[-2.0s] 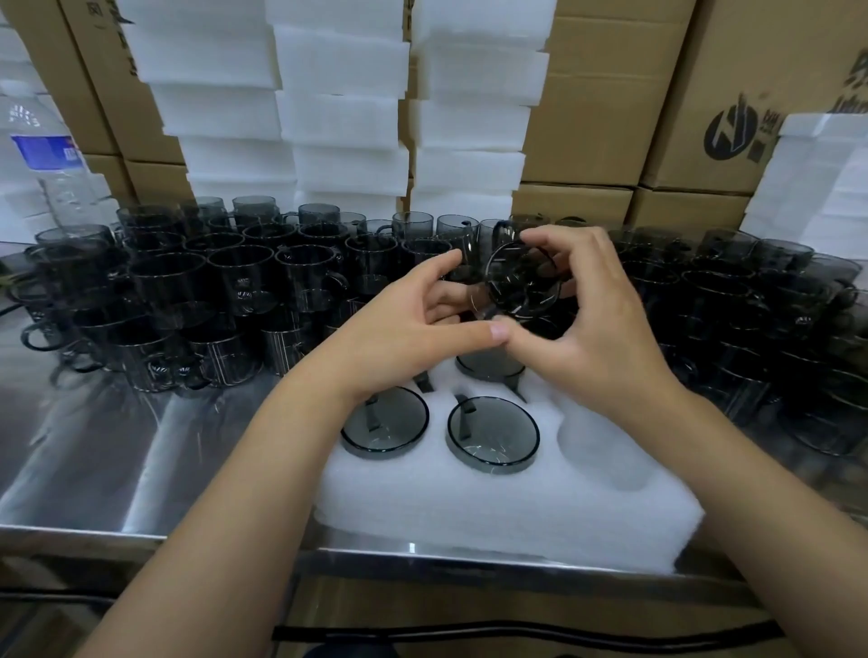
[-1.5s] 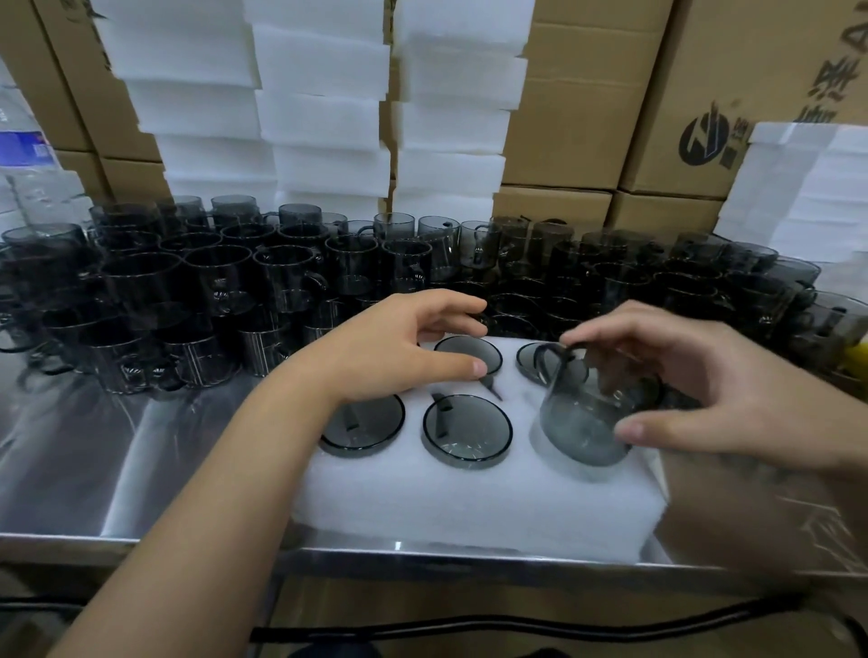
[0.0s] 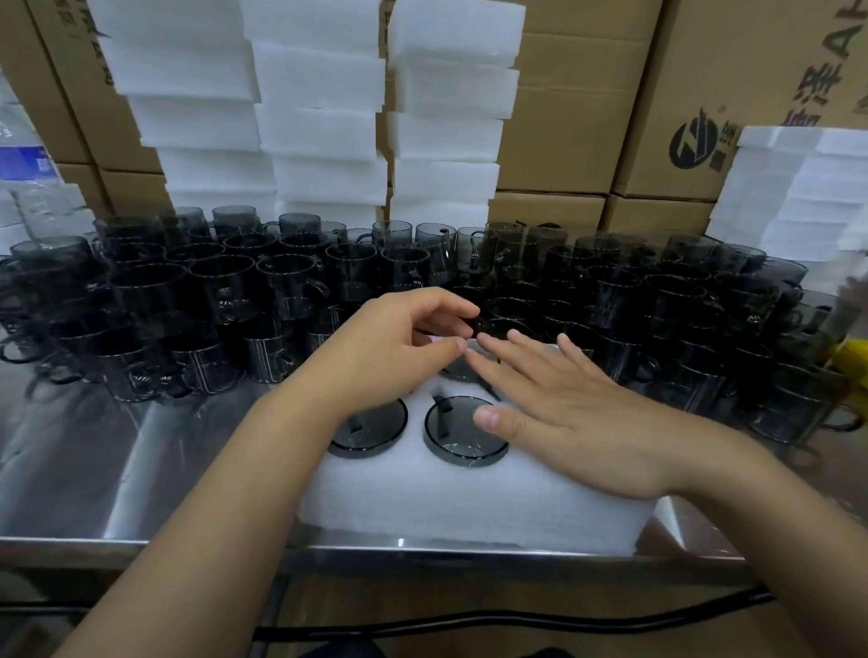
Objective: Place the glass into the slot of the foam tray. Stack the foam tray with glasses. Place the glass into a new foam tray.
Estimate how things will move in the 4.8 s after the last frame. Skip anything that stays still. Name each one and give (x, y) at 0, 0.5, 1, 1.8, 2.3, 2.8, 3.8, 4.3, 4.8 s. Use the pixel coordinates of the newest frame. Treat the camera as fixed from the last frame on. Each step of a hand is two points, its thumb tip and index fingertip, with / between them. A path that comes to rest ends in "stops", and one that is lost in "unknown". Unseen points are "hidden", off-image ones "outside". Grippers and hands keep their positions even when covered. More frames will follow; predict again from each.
smoky glass mug: hidden (557, 419) (668, 70) (591, 207) (576, 235) stops
white foam tray: (477, 459) (455, 443) (593, 101) (554, 209) (545, 229) stops
white foam tray: (457, 31) (457, 31) (457, 31) (457, 31) (457, 31) outside hidden hidden (512, 444)
left hand: (464, 341)/(490, 313) (397, 510)/(450, 434) (485, 98)/outside (414, 229)/(430, 195) (443, 42)/(465, 21) (452, 2)/outside unknown
right hand: (487, 411)/(456, 338) (495, 562)/(445, 441) (666, 201)/(638, 113) (578, 223)/(557, 206) outside outside unknown

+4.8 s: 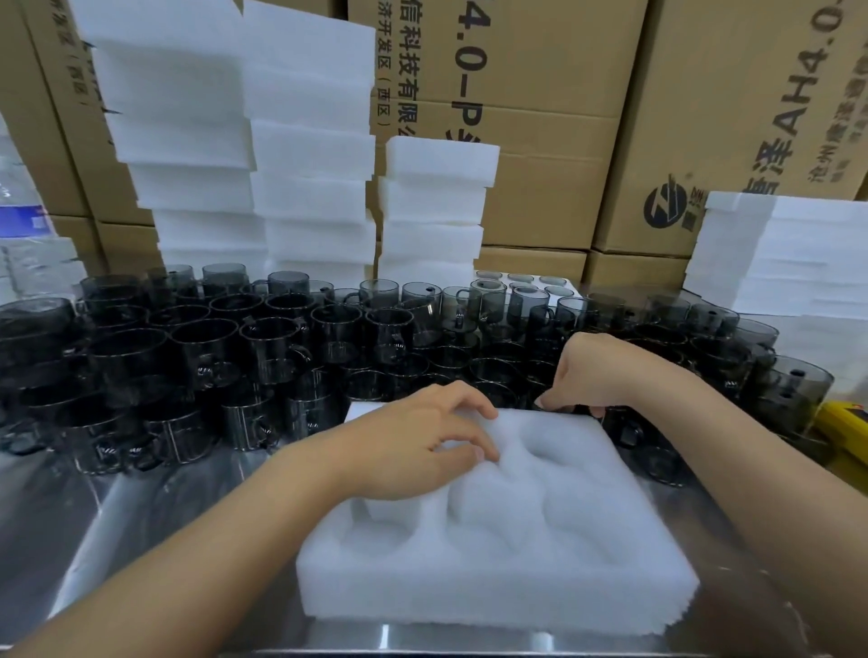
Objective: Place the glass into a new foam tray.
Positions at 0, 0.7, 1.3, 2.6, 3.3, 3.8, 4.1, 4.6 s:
smoky glass mug: hidden (545, 377) (453, 342) (457, 332) (407, 397) (386, 420) (386, 423) (387, 431)
left hand: (484, 445)/(506, 464) (483, 449)/(508, 455) (454, 316)/(471, 336) (421, 318)/(418, 321) (368, 376)/(384, 332) (375, 375)/(406, 367) (378, 369)/(409, 374) (401, 414)/(413, 386)
right hand: (534, 395)/(561, 410) (531, 345)/(546, 357) (451, 340)/(459, 350) (443, 369)/(454, 292) (412, 418)/(406, 316) (416, 416)/(370, 379) (400, 416)/(397, 390) (480, 311)/(451, 334)

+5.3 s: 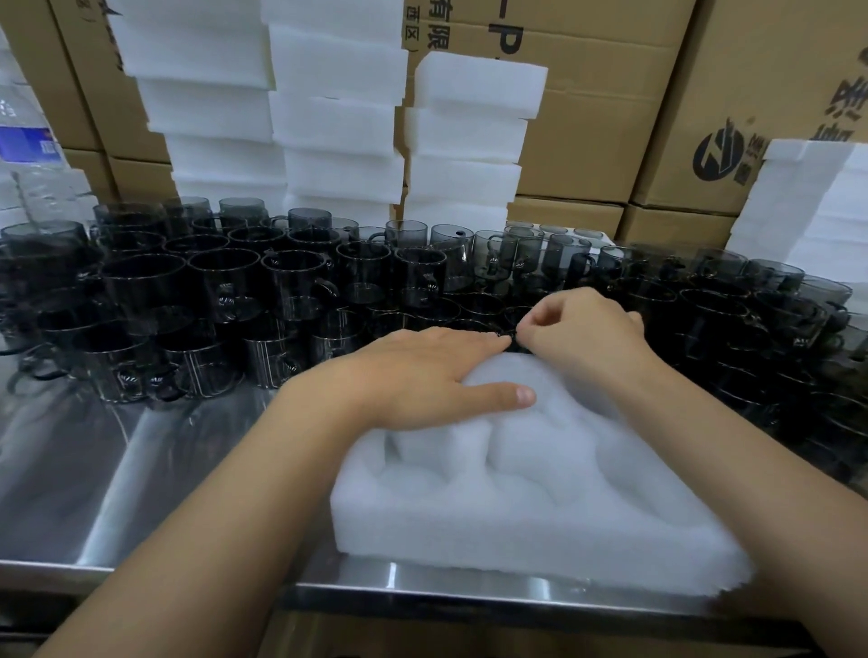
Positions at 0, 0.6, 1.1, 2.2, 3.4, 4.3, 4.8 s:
smoky glass mug: hidden hidden (504, 291) (491, 256) (472, 300) (524, 351) (525, 365)
left hand: (531, 390)/(517, 332) (526, 393)/(505, 323) (518, 347)/(471, 231) (476, 257)/(475, 225) (469, 207)/(500, 254) (491, 300)/(518, 320) (506, 322)/(525, 335)
right hand: (523, 324)/(518, 344) (522, 324)/(530, 344) (516, 271)/(522, 289) (507, 301)/(497, 269) (462, 340)/(458, 243) (497, 342)/(515, 299) (473, 375)/(506, 338)

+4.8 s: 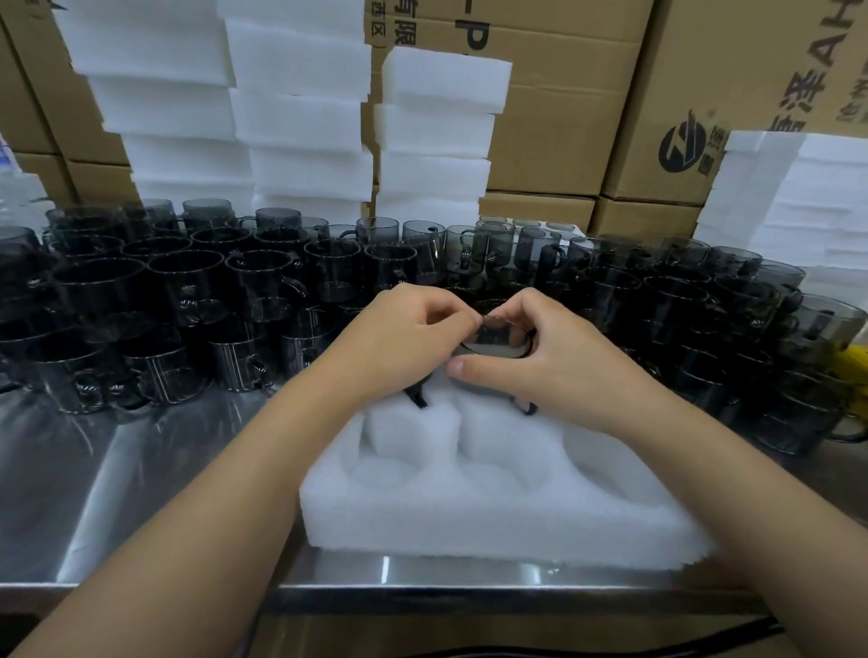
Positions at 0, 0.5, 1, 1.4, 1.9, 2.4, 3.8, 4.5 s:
smoky glass mug: (494, 355) (485, 364) (484, 368) stops
smoky glass mug: hidden hidden hidden hidden hidden (491, 323) (442, 253) (463, 274)
left hand: (475, 314)/(494, 327) (494, 340)/(501, 336) (501, 366)/(505, 342) (500, 369)/(507, 342) (474, 348)/(505, 346) (362, 274)/(407, 255) (456, 253)/(437, 231) (428, 261)/(440, 249)
right hand: (440, 367)/(475, 330) (512, 324)/(489, 343) (491, 342)/(488, 351) (478, 344)/(492, 356) (479, 345)/(504, 356) (473, 331)/(453, 325) (469, 290)/(468, 273) (446, 321)/(474, 221)

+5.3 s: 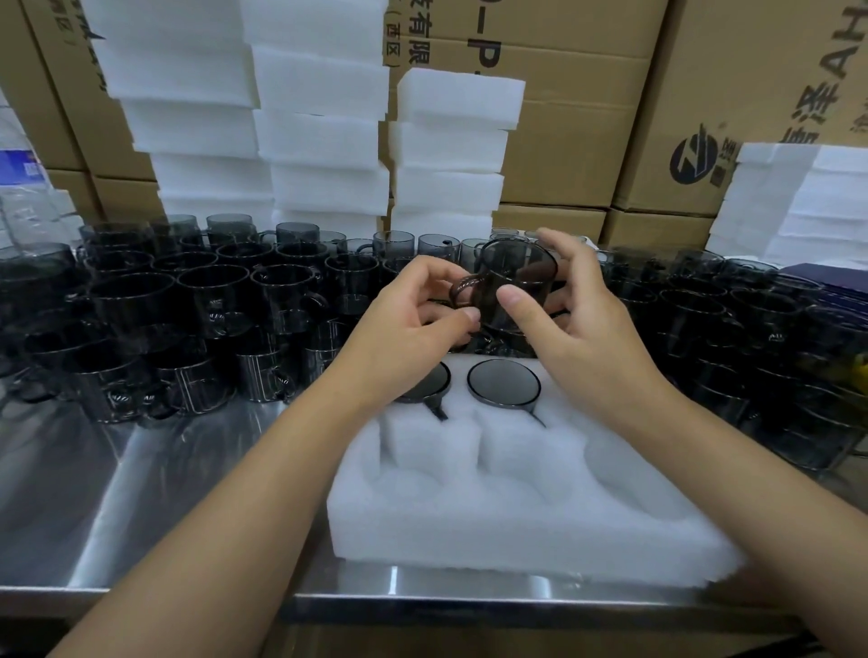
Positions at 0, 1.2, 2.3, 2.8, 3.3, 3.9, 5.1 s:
smoky glass mug: (513, 282) (596, 369) (592, 393) (575, 400) (565, 366) stops
left hand: (477, 310)/(476, 282) (489, 308)/(510, 319) (494, 317)/(505, 349) (418, 265)/(443, 279) (391, 288)/(393, 242) (378, 299)/(415, 287) (422, 330)/(419, 312)
right hand: (505, 286)/(528, 230) (596, 383)/(571, 302) (522, 350)/(557, 382) (514, 348)/(541, 389) (513, 347)/(553, 389) (460, 351)/(433, 335) (438, 282)/(427, 236)

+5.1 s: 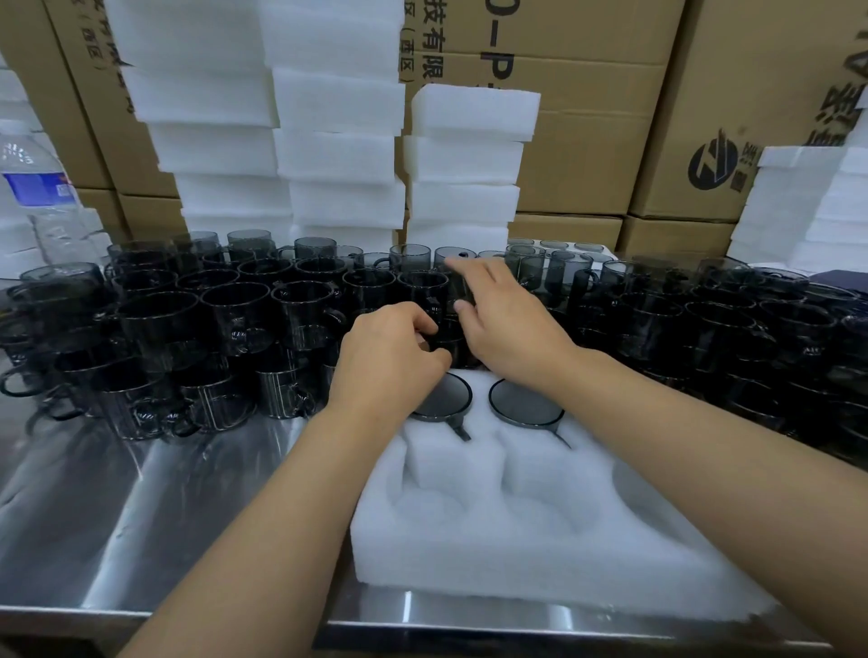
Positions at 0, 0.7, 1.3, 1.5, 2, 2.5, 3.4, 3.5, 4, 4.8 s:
smoky glass mug: (423, 292) (455, 314) (475, 258) (490, 249) (488, 225) (509, 256) (473, 262) (469, 257) (432, 338) (473, 304)
left hand: (440, 346)/(437, 328) (450, 307)/(451, 289) (474, 248)/(474, 212) (489, 246)/(491, 211) (472, 258)/(472, 249) (489, 302)/(464, 211) (451, 279)/(463, 240) (441, 270)/(464, 235) (409, 297)/(443, 321) (450, 301)/(442, 288)
right hand: (456, 297)/(444, 251) (489, 320)/(468, 294) (531, 283)/(503, 269) (524, 273)/(504, 264) (535, 216)/(499, 240) (516, 269)/(502, 251) (486, 273)/(468, 281) (491, 264)/(471, 267) (456, 350)/(423, 262) (465, 274)/(477, 277)

